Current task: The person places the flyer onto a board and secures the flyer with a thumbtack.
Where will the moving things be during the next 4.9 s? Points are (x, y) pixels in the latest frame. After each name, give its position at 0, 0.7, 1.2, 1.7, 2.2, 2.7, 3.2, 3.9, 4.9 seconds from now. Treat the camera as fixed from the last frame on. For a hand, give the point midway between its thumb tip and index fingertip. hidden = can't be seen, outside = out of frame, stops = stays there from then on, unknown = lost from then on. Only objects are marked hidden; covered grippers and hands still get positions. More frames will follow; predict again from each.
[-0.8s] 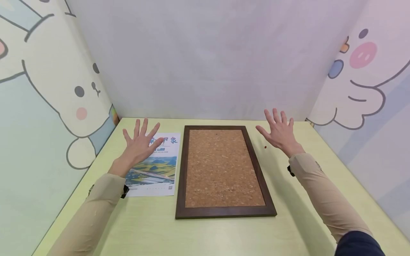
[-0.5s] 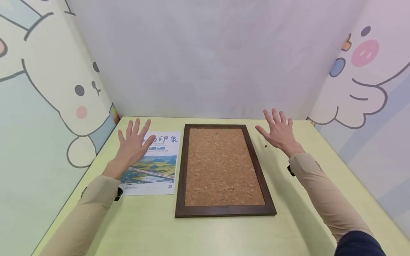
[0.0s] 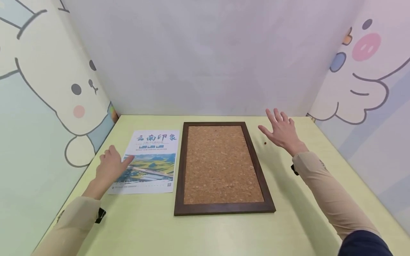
printed landscape flyer: (149, 159) (149, 159) (151, 159) (149, 142) (170, 131) (197, 140) (215, 151) (219, 159) (220, 160)
left hand: (120, 154) (117, 178) (119, 174) (118, 153) (140, 146) (170, 154) (190, 164) (198, 174) (199, 174)
right hand: (266, 118) (265, 120) (264, 119) (267, 124) (270, 133) (269, 142) stops

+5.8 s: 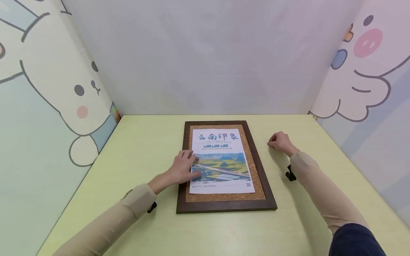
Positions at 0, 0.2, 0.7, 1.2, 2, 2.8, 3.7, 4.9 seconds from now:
small red thumbtack: hidden (269, 144) (255, 129) (229, 125) (216, 129) stops
right hand: (272, 143) (271, 143) (256, 129) (229, 124) (215, 129) stops

